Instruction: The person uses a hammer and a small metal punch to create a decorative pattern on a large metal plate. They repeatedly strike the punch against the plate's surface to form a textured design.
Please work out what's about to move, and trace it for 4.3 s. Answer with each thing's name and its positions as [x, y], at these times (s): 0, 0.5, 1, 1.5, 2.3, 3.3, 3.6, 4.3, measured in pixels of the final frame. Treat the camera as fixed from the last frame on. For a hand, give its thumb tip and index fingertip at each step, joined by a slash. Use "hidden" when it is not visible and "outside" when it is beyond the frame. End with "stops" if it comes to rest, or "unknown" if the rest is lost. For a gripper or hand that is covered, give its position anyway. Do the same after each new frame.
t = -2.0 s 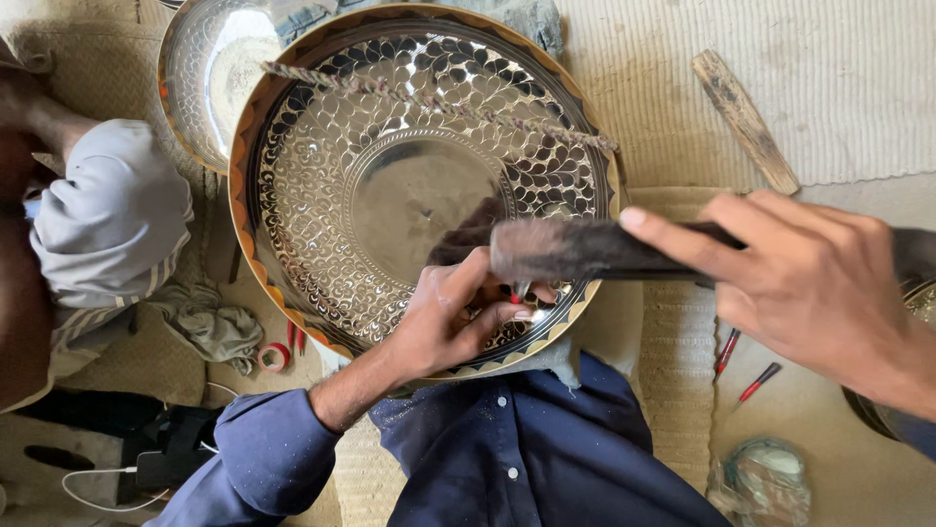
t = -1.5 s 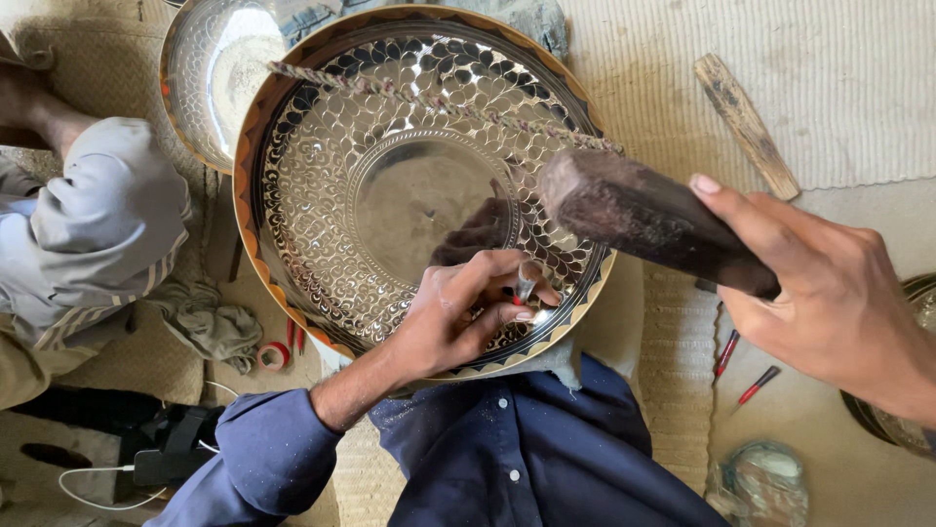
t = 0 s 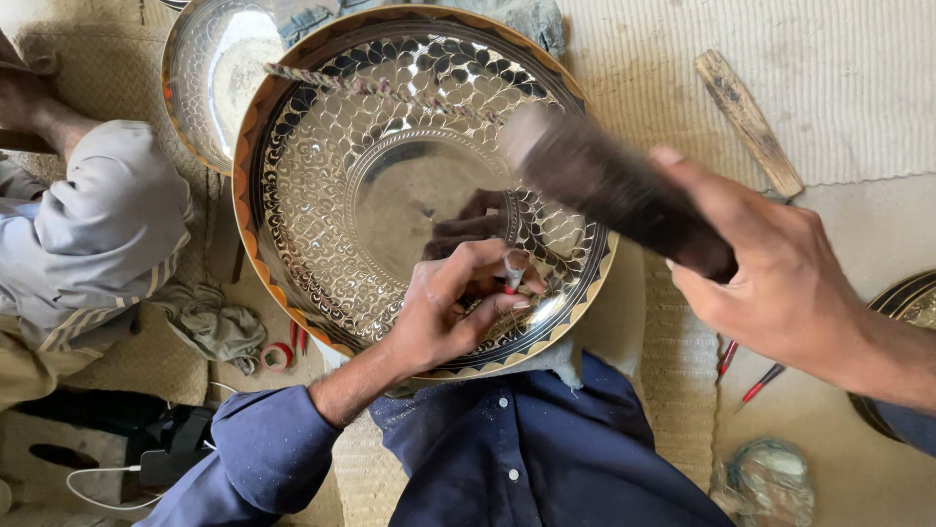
dark wooden mallet stick: [626, 190] [670, 244] [643, 213] [656, 218] [623, 224] [668, 211] [693, 239] [637, 235]
left hand: [513, 298]/[519, 256] [515, 303]/[528, 257] [517, 298]/[521, 257] [509, 281]/[509, 233] [519, 295]/[528, 251] [520, 296]/[530, 251] [523, 293]/[532, 252] [527, 291]/[542, 245]
right hand: [675, 247]/[665, 150] [725, 248]/[626, 206] [711, 259]/[674, 165] [738, 248]/[657, 185] [698, 258]/[657, 173] [709, 256]/[688, 163] [748, 246]/[669, 204] [722, 265]/[692, 195]

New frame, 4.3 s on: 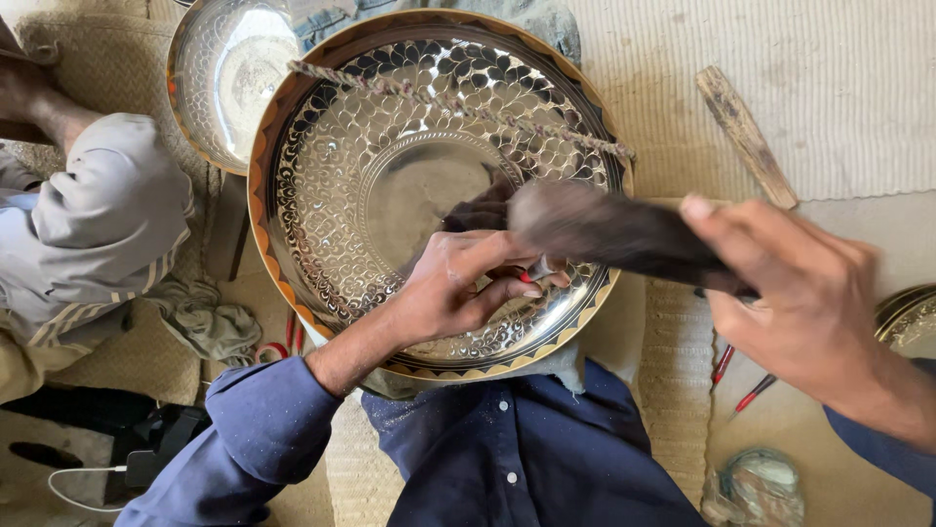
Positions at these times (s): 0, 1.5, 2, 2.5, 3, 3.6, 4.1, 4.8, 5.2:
dark wooden mallet stick: [643, 242] [743, 199] [647, 239] [701, 206] [668, 237] [685, 237] [684, 241] [725, 282] [811, 298]
small metal punch with red band: [535, 272] [541, 262] [539, 268] [550, 263] [548, 268] [551, 268] [541, 263] [554, 245] [574, 279]
left hand: [533, 294]/[549, 249] [536, 284]/[550, 244] [539, 285]/[555, 246] [540, 285]/[556, 236] [535, 285]/[556, 246] [532, 284]/[567, 243] [543, 278]/[550, 237] [552, 276]/[571, 212] [555, 297]/[596, 252]
right hand: [726, 274]/[700, 205] [747, 245]/[770, 174] [732, 267]/[700, 201] [722, 261]/[755, 170] [761, 260]/[706, 190] [774, 275]/[723, 191] [778, 270]/[716, 217] [617, 311]/[661, 280] [704, 349]/[767, 318]

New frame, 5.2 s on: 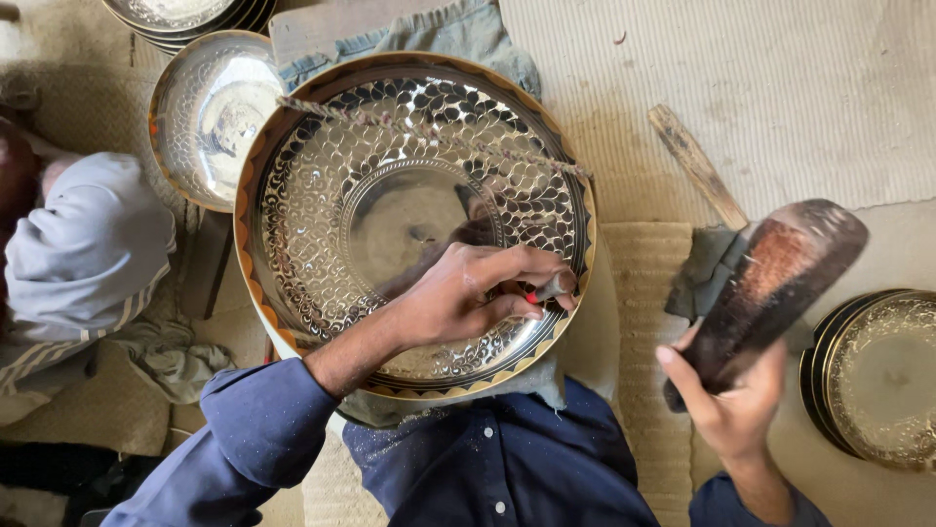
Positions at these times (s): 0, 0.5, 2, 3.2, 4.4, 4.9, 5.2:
dark wooden mallet stick: [760, 300] [835, 346] [716, 288] [717, 288] [685, 268] [746, 242] [688, 274]
left hand: [531, 309]/[565, 264] [529, 314]/[564, 273] [538, 318]/[580, 283] [544, 305]/[576, 267] [537, 294]/[567, 256] [543, 296]/[568, 256] [548, 295]/[567, 259]
right hand: [672, 354]/[725, 320] [743, 360]/[853, 323] [744, 337]/[727, 282] [748, 313]/[785, 274] [740, 312]/[750, 237] [747, 306]/[766, 231] [749, 309]/[757, 230]

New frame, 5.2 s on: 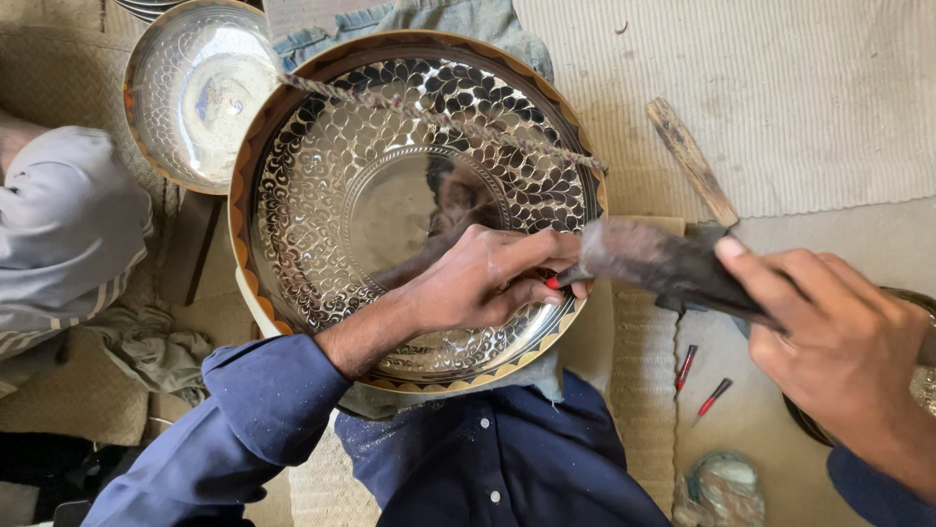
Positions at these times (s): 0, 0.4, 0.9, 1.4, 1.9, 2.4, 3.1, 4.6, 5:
dark wooden mallet stick: [695, 275] [691, 279] [743, 320] [838, 398] [766, 280] [671, 294] [774, 291] [793, 414] [774, 398]
small metal punch with red band: [567, 277] [566, 281] [575, 264] [581, 291] [584, 291] [569, 291] [587, 292] [563, 328] [567, 333]
left hand: [559, 292]/[583, 256] [555, 293]/[578, 261] [562, 288]/[593, 238] [562, 307]/[612, 278] [561, 308]/[609, 277] [549, 303]/[602, 287] [554, 301]/[611, 276] [525, 320]/[592, 319] [527, 325]/[596, 326]
right hand: [752, 312]/[769, 235] [739, 315]/[747, 254] [637, 329]/[678, 316] [735, 368]/[871, 366] [696, 331]/[760, 282] [731, 333]/[722, 285] [732, 342]/[776, 285] [675, 395]/[761, 377] [685, 376]/[768, 367]

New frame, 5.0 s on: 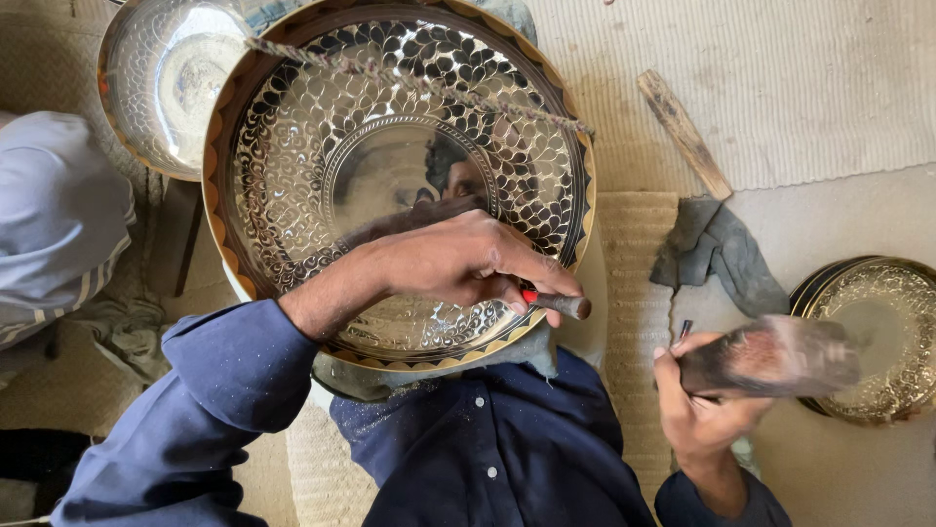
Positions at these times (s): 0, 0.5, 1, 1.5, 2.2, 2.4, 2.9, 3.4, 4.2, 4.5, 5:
dark wooden mallet stick: [763, 360] [657, 299] [767, 275] [654, 298] [666, 296] [713, 337] [675, 297] [670, 265] [639, 268] [735, 234] [644, 268]
small metal punch with red band: [556, 303] [557, 285] [558, 285] [549, 287] [555, 279] [553, 284] [553, 288] [552, 274] [541, 280] [555, 274] [543, 281]
left hand: [516, 298]/[584, 294] [536, 304]/[581, 280] [537, 297]/[576, 281] [520, 289]/[568, 280] [537, 294]/[574, 274] [540, 306]/[571, 277] [533, 305]/[574, 280] [536, 302]/[565, 262] [533, 292]/[567, 265] [538, 294]/[564, 264] [530, 293]/[564, 272]
right hand: [676, 343]/[757, 330] [682, 339]/[714, 307] [696, 333]/[757, 270] [706, 330]/[698, 284] [666, 331]/[709, 280] [609, 321]/[642, 299] [665, 321]/[721, 288] [668, 310]/[700, 249] [697, 292]/[718, 230] [693, 290]/[726, 232] [693, 298]/[695, 235]

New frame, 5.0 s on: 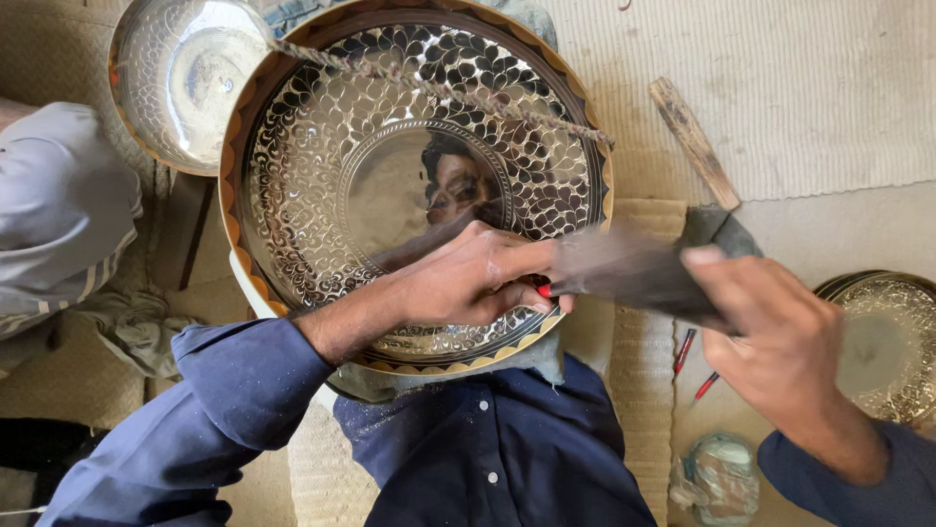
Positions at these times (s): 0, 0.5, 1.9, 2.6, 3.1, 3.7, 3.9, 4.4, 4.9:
dark wooden mallet stick: [658, 278] [656, 272] [741, 203] [671, 229] [732, 171] [722, 189] [723, 196] [689, 228] [721, 312]
small metal punch with red band: [556, 288] [564, 282] [554, 262] [554, 264] [558, 262] [559, 265] [560, 265] [526, 237] [539, 224]
left hand: [541, 300]/[577, 281] [532, 293]/[577, 269] [549, 291]/[561, 239] [540, 286]/[556, 235] [547, 285]/[559, 238] [551, 289]/[563, 246] [550, 290]/[566, 248] [530, 259]/[540, 219] [541, 254]/[549, 203]
right hand: [706, 311]/[714, 248] [693, 310]/[713, 244] [714, 283]/[760, 203] [720, 276]/[713, 187] [720, 268]/[725, 179] [717, 276]/[738, 174] [712, 276]/[736, 172] [665, 288]/[713, 209] [609, 328]/[668, 293]

